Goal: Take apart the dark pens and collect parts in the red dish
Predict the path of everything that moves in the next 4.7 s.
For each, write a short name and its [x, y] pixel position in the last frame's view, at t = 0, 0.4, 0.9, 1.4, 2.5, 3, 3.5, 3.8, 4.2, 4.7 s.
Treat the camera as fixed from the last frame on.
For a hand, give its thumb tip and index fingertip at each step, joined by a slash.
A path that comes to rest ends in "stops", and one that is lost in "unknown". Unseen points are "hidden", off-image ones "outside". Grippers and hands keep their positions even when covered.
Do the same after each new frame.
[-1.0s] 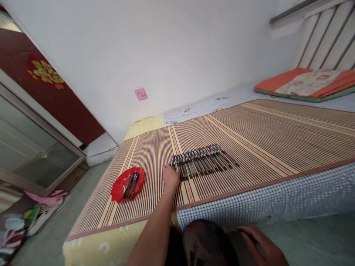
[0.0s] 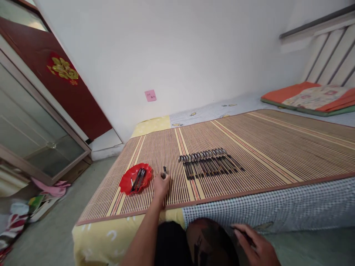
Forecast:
dark pen barrel: [165, 174] [170, 181] [168, 195] [175, 219] [182, 228] [180, 228] [173, 238] [173, 241] [179, 241] [182, 235]
thin pen refill: hidden [180, 188] [177, 194] [195, 190] [189, 197] hidden hidden hidden hidden hidden
left hand: [167, 176]/[167, 178] [172, 182]/[172, 187] [170, 196]/[172, 197] [173, 220]/[181, 217] [179, 229]/[187, 231] [178, 228]/[184, 228] [171, 239]/[179, 239] [170, 242]/[180, 243] [177, 243]/[185, 245] [182, 235]/[191, 238]
right hand: [238, 234]/[233, 231] [181, 181]/[179, 184] [176, 187]/[177, 188] [198, 183]/[198, 182] [190, 194]/[189, 194] [188, 196]/[181, 189] [188, 203]/[181, 195] [186, 206]/[177, 196] [184, 208]/[174, 199] [181, 206]/[172, 200]

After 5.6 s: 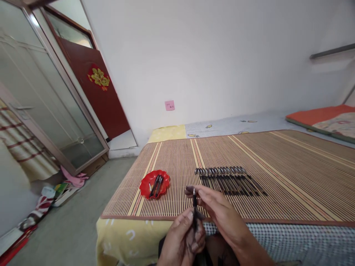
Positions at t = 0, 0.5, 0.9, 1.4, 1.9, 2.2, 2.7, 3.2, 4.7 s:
dark pen barrel: [195, 212] [194, 211] [194, 212] [197, 213] [198, 214] [199, 215] [200, 216] [201, 217] [191, 213]
left hand: [193, 211]/[198, 218] [193, 210]/[196, 219] [193, 211]/[197, 219] [196, 213]/[199, 220] [196, 214]/[198, 218] [198, 215]/[202, 220] [198, 216]/[200, 220] [201, 217]/[203, 222] [194, 215]/[189, 213]
right hand: [199, 189]/[188, 187] [195, 189]/[188, 188] [198, 192]/[193, 193] [197, 194]/[191, 193] [205, 186]/[195, 189] [199, 195]/[193, 194] [205, 187]/[196, 190] [199, 196]/[198, 198] [194, 189]/[190, 191]

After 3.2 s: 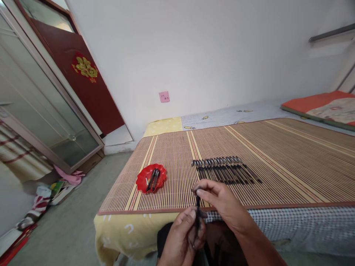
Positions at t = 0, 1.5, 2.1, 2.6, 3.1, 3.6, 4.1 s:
dark pen barrel: [197, 211] [187, 204] [181, 204] [183, 204] [182, 205] [184, 209] [193, 210]
pen cap: hidden [193, 162] [193, 162] [188, 164] [181, 178] [194, 188] [197, 182]
left hand: [197, 210]/[200, 215] [190, 208]/[186, 206] [181, 205]/[179, 206] [184, 205]/[181, 207] [184, 206]/[180, 205] [187, 210]/[182, 209] [192, 213]/[191, 213]
right hand: [195, 189]/[194, 191] [191, 181]/[187, 184] [183, 174]/[186, 171] [184, 173]/[186, 170] [183, 182]/[180, 178] [195, 189]/[191, 185] [197, 182]/[195, 178]

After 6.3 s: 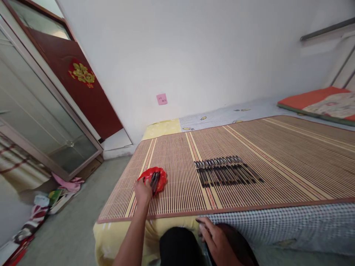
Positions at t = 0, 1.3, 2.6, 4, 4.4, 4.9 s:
dark pen barrel: [201, 179] [201, 179] [198, 177] [177, 205] stops
thin pen refill: hidden hidden hidden hidden [202, 175] [190, 182]
left hand: [147, 179]/[147, 179] [166, 192]/[166, 193] [199, 230]/[204, 237] [187, 206]/[187, 215] stops
right hand: [201, 224]/[195, 222] [196, 229]/[191, 229] [203, 186]/[199, 184] [206, 181]/[203, 182] [205, 185]/[201, 185] [198, 188]/[193, 185]

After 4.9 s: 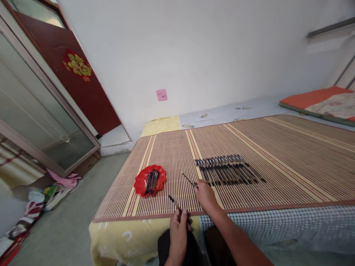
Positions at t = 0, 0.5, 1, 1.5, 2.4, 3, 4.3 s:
dark pen barrel: [177, 205] [179, 212] [181, 222] [196, 250] outside outside outside
thin pen refill: [190, 181] [185, 185] [191, 207] [214, 228] [259, 243] [258, 238] hidden
right hand: [198, 187]/[193, 184] [187, 194]/[186, 193] [191, 228]/[193, 222] [216, 235]/[209, 230] [262, 254]/[249, 248] [260, 250]/[249, 246] [237, 241]/[218, 229]

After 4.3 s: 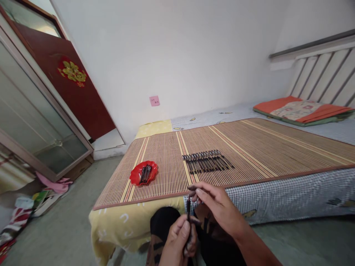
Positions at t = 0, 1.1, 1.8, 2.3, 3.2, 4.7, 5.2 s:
pen cap: hidden hidden hidden hidden [185, 157] [183, 158] [178, 175]
right hand: [195, 188]/[187, 187] [197, 186]/[190, 189] [193, 197]/[193, 197] [194, 198]/[189, 198] [193, 196]/[191, 195] [178, 165]/[181, 160] [182, 175]/[178, 174]

